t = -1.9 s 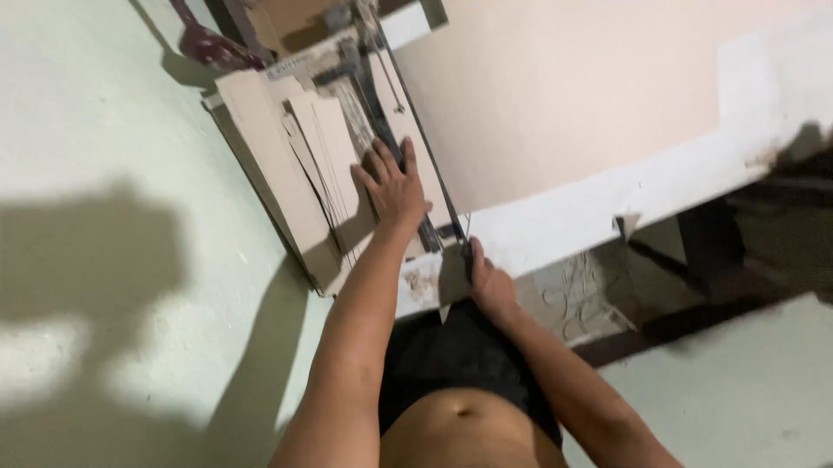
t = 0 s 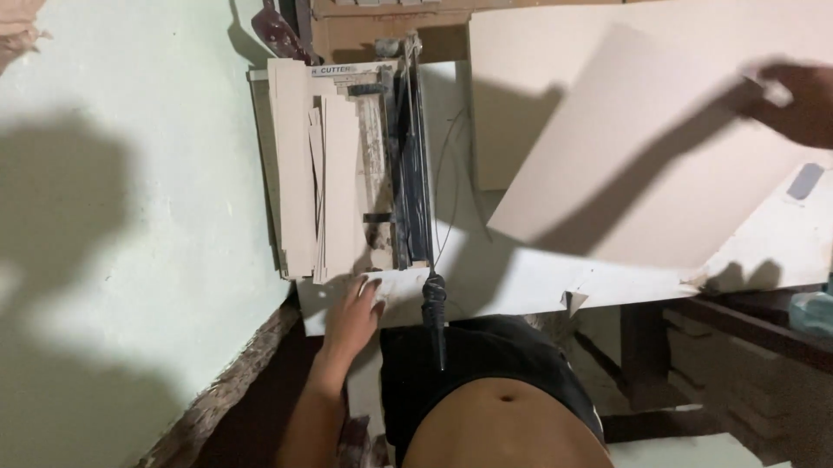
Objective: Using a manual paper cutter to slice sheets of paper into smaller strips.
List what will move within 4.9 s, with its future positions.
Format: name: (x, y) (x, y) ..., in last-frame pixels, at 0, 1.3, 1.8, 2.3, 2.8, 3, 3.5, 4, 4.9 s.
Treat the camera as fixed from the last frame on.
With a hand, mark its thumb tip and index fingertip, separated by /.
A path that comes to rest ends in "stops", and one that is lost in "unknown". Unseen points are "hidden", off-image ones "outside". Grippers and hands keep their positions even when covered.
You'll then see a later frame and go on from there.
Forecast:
beige cardboard strip: hidden hidden hidden hidden (417, 159) (411, 174) (336, 192) (327, 186) (327, 186)
left hand: (385, 302)/(380, 281) (396, 236)/(400, 212) (417, 219)/(408, 156) (407, 223)/(403, 164) (411, 220)/(413, 171) (431, 228)/(423, 239) (364, 230)/(375, 219) (407, 225)/(403, 165) (412, 224)/(422, 191)

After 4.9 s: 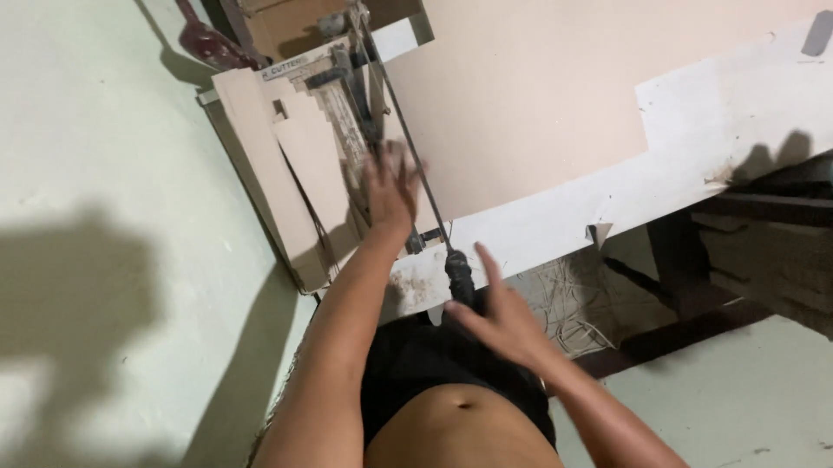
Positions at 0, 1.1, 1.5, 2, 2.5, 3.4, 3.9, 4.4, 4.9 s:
beige cardboard sheet: (521, 110) (497, 102) (497, 98) (503, 108) (508, 122) (483, 114) (490, 110) (490, 110) (499, 121)
beige cardboard strip: hidden hidden hidden (394, 139) (322, 185) (308, 180) (308, 180) hidden hidden
beige cardboard strip: hidden hidden hidden hidden hidden hidden (394, 134) (381, 170) (318, 176)
left hand: (411, 204)/(411, 167) (414, 207)/(388, 147) (412, 207)/(389, 147) (398, 180)/(405, 175) (368, 249)/(370, 235) (411, 206)/(389, 144) (411, 204)/(389, 141) (429, 246)/(426, 253) (368, 231)/(349, 196)
right hand: (448, 305)/(474, 244) (494, 188)/(496, 198) (449, 290)/(456, 243) (474, 262)/(473, 240) (514, 200)/(523, 201) (450, 290)/(457, 245) (454, 282)/(454, 239) (497, 223)/(496, 221) (526, 185)/(532, 197)

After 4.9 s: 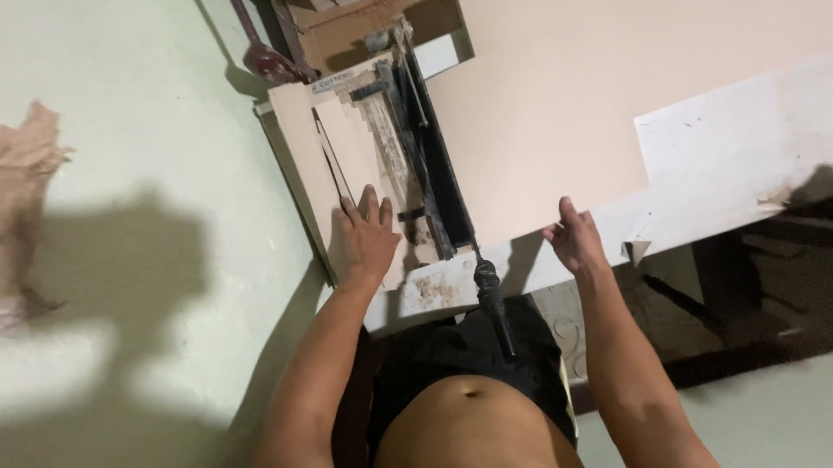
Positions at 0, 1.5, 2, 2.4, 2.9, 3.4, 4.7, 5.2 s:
paper cutter blade arm with black handle: (459, 208) (455, 182) (456, 197) stops
beige cardboard sheet: (536, 137) (518, 122) (518, 122) (518, 122) (514, 121) (515, 134) (497, 137) (506, 136)
beige cardboard strip: hidden (431, 142) (423, 185) (360, 187) (357, 184) (354, 184) hidden hidden
left hand: (401, 237)/(386, 203) (441, 206)/(428, 150) (451, 259)/(449, 266) (402, 258)/(406, 256) (385, 248)/(386, 251) (386, 249)/(387, 238) (437, 212)/(419, 166) (439, 211)/(421, 153)
right hand: (560, 201)/(566, 213) (477, 291)/(485, 251) (470, 228)/(462, 205) (453, 218)/(451, 199) (450, 182)/(441, 159) (538, 208)/(550, 214) (499, 228)/(500, 234) (480, 293)/(481, 252)

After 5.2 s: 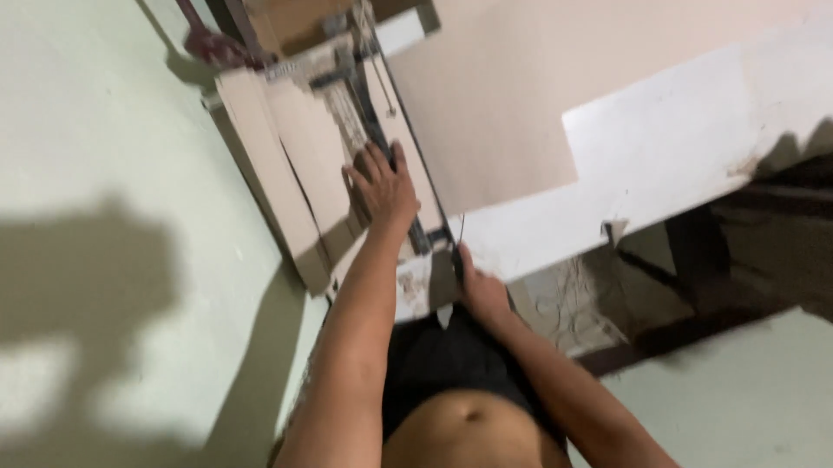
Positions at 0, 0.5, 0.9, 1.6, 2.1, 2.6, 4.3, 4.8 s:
beige cardboard sheet: (482, 117) (482, 117) (463, 127) (468, 123) (477, 112) (472, 115) (455, 117) (440, 133)
beige cardboard strip: (404, 137) (378, 166) (334, 189) (326, 186) hidden hidden hidden hidden
beige cardboard strip: hidden hidden hidden hidden (406, 136) (339, 172) hidden hidden
beige cardboard strip: hidden hidden hidden hidden hidden hidden (358, 163) (335, 180)
left hand: (416, 202)/(393, 142) (419, 243)/(413, 251) (389, 218)/(398, 196) (419, 203)/(396, 144) (420, 202)/(398, 141) (394, 244)/(392, 251) (407, 248)/(399, 260) (416, 210)/(398, 163)
right hand: (465, 284)/(463, 242) (507, 196)/(527, 196) (489, 207)/(487, 217) (456, 291)/(465, 246) (462, 286)/(465, 241) (513, 185)/(514, 197) (510, 175)/(529, 145) (498, 189)/(499, 162)

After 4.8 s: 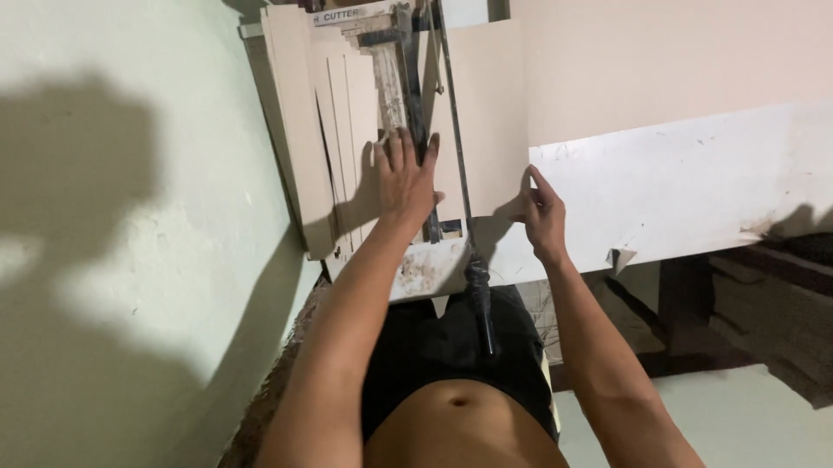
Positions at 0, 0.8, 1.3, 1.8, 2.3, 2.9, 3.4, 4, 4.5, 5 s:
beige cardboard sheet: (479, 121) (476, 122) (489, 120) (464, 128) (463, 125) (474, 125) (480, 140) (449, 128) (450, 132) (472, 127)
beige cardboard strip: hidden hidden hidden hidden hidden (424, 148) (357, 143) (356, 141) (356, 141) hidden
left hand: (440, 194)/(432, 142) (443, 190)/(442, 149) (382, 233)/(379, 238) (439, 195)/(435, 132) (432, 195)/(431, 131) (425, 223)/(429, 222) (398, 213)/(402, 201) (442, 197)/(433, 133) (439, 195)/(434, 128) (441, 229)/(437, 240)
right hand: (525, 192)/(532, 165) (464, 302)/(485, 251) (525, 194)/(537, 167) (502, 202)/(506, 171) (454, 285)/(476, 245) (480, 205)/(501, 196) (498, 202)/(509, 179) (479, 191)/(481, 164) (461, 266)/(473, 235) (479, 203)/(486, 201)

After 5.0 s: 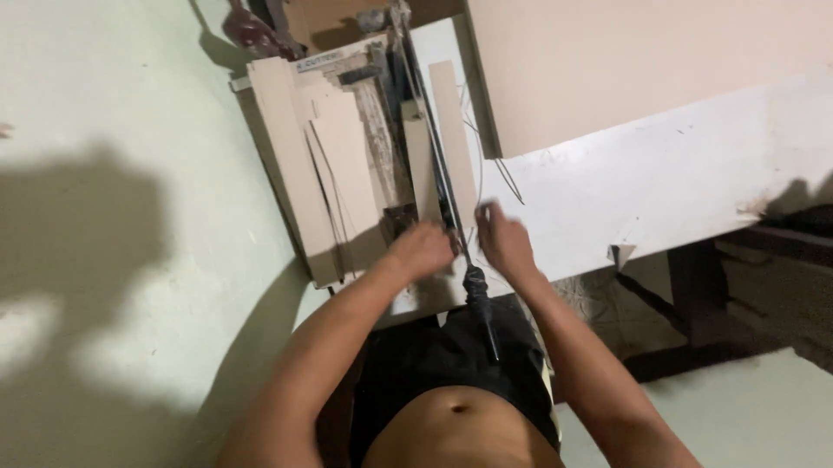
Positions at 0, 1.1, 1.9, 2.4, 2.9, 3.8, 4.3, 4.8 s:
beige cardboard sheet: (456, 149) (426, 158) hidden hidden hidden hidden hidden hidden
beige cardboard strip: (422, 169) (350, 176) (350, 176) hidden hidden hidden hidden hidden
beige cardboard strip: hidden hidden (427, 154) (423, 151) (377, 204) (347, 187) stops
bunch of thin paper trimmings: (495, 169) (495, 169) (495, 169) (495, 169) (495, 169) (495, 169) (481, 162) (563, 249)
left hand: (440, 248)/(437, 259) (436, 216)/(420, 174) (437, 218)/(421, 159) (455, 233)/(457, 229) (394, 271)/(395, 268) (374, 265)/(350, 234) (404, 406)/(391, 388) (379, 348)/(367, 328)
right hand: (470, 219)/(477, 217) (460, 197)/(449, 190) (465, 297)/(475, 253) (486, 339)/(486, 286) (559, 303)/(563, 267) (527, 246)/(546, 232) (485, 197)/(484, 183) (567, 277)/(574, 278)

